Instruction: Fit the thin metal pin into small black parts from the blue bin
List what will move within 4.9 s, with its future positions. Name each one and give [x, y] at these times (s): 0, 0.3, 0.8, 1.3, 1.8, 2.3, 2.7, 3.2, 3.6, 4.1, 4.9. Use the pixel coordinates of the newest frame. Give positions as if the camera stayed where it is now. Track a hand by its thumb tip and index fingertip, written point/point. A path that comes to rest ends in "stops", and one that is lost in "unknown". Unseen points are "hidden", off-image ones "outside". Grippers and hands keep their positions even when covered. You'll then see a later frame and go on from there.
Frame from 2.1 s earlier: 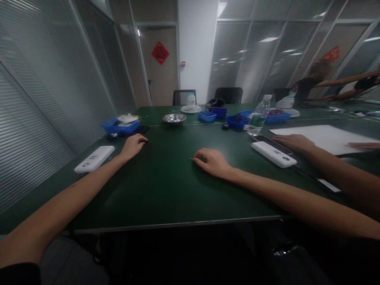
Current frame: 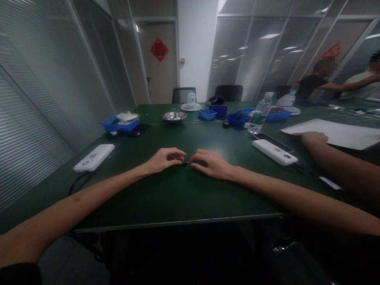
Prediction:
thin metal pin tool: [193, 162] [193, 162] [196, 157] stops
small black plastic part: [181, 162] [186, 164] [186, 163] [182, 162] [173, 154] [137, 140] stops
left hand: [181, 163]/[187, 156] [184, 166]/[189, 158] [184, 165]/[189, 157] [182, 163]/[188, 157] [171, 155]/[178, 147] [139, 143]/[140, 133] [134, 141]/[139, 132] [134, 142]/[138, 139] [133, 140]/[137, 136] [133, 143]/[134, 136] [137, 143]/[137, 137]
right hand: [194, 166]/[191, 163] [193, 166]/[189, 162] [196, 159]/[195, 158] stops

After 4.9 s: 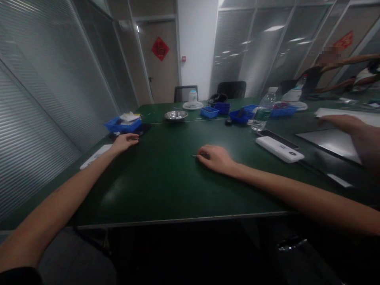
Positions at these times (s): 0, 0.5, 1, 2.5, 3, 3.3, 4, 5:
thin metal pin tool: [200, 156] [200, 156] [195, 161] [190, 162] [199, 155] [200, 150] [196, 152] [196, 156]
small black plastic part: [137, 140] [139, 140] [181, 165] [184, 166] [183, 166] [183, 166] [186, 172] [185, 168]
left hand: [140, 142]/[139, 137] [143, 142]/[141, 137] [179, 166]/[183, 157] [182, 170]/[183, 166] [181, 168]/[186, 165] [181, 168]/[185, 166] [182, 172]/[192, 173] [181, 171]/[189, 164]
right hand: [199, 157]/[199, 156] [199, 157]/[199, 156] [197, 164]/[194, 160] [194, 167]/[187, 162] [199, 158]/[196, 156] [199, 152]/[197, 151] [199, 150]/[194, 156] [198, 152]/[195, 159]

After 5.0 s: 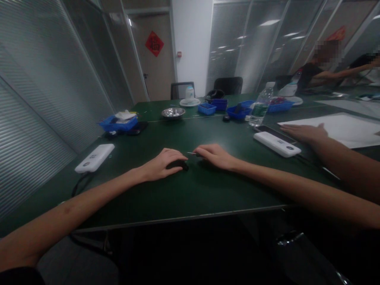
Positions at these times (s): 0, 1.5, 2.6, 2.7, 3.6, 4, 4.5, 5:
small black plastic part: [184, 166] [182, 164] [131, 147] [131, 146] [132, 146] [131, 146] [132, 147] [167, 163]
left hand: [181, 169]/[189, 161] [179, 168]/[182, 163] [134, 150]/[138, 145] [132, 150]/[135, 145] [133, 146]/[135, 144] [133, 147]/[134, 143] [132, 149]/[131, 145] [165, 166]/[166, 162]
right hand: [197, 149]/[194, 156] [196, 151]/[196, 159] [197, 152]/[195, 160] [197, 152]/[196, 160] [197, 153]/[196, 160] [197, 154]/[196, 161] [197, 158]/[193, 156] [197, 163]/[192, 156]

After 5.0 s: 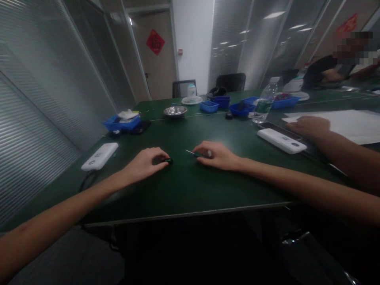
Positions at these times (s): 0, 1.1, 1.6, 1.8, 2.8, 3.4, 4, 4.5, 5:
thin metal pin tool: [196, 154] [196, 164] [195, 164] [197, 161] [200, 150] [200, 151] stops
small black plastic part: [169, 161] [183, 166] [184, 165] [189, 162] [168, 142] [141, 138] [144, 136] [188, 150] [188, 151]
left hand: [168, 164]/[168, 160] [182, 169]/[185, 166] [183, 168]/[186, 165] [188, 163]/[192, 162] [167, 144]/[170, 142] [141, 140]/[141, 138] [144, 137]/[145, 135] [186, 152]/[191, 149] [185, 153]/[191, 148]
right hand: [200, 161]/[194, 153] [202, 168]/[195, 164] [201, 169]/[194, 165] [201, 166]/[194, 161] [204, 155]/[200, 151] [203, 156]/[199, 152] stops

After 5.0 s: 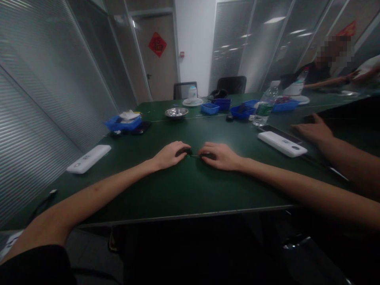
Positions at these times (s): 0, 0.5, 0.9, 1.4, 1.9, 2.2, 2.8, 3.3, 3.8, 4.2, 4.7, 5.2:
small black plastic part: [189, 152] [189, 152] [187, 152] [186, 151] hidden hidden hidden hidden [184, 151] [188, 155] [191, 158] [192, 159]
left hand: [186, 155]/[192, 150] [190, 158]/[192, 151] [188, 157]/[192, 150] [187, 156]/[189, 152] [152, 136]/[153, 136] [147, 135]/[147, 134] [148, 135]/[148, 135] [149, 135]/[148, 135] [182, 150]/[185, 149] [187, 154]/[191, 154] [190, 157]/[193, 157] [192, 159]/[196, 148]

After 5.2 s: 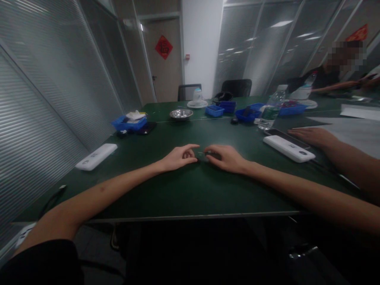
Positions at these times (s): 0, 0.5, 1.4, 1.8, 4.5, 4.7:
small black plastic part: [197, 161] [198, 161] [162, 139] stops
black cable: hidden hidden hidden hidden [100, 264] [92, 254]
left hand: [197, 161]/[201, 150] [196, 161]/[200, 160] [128, 156]/[130, 153] unknown

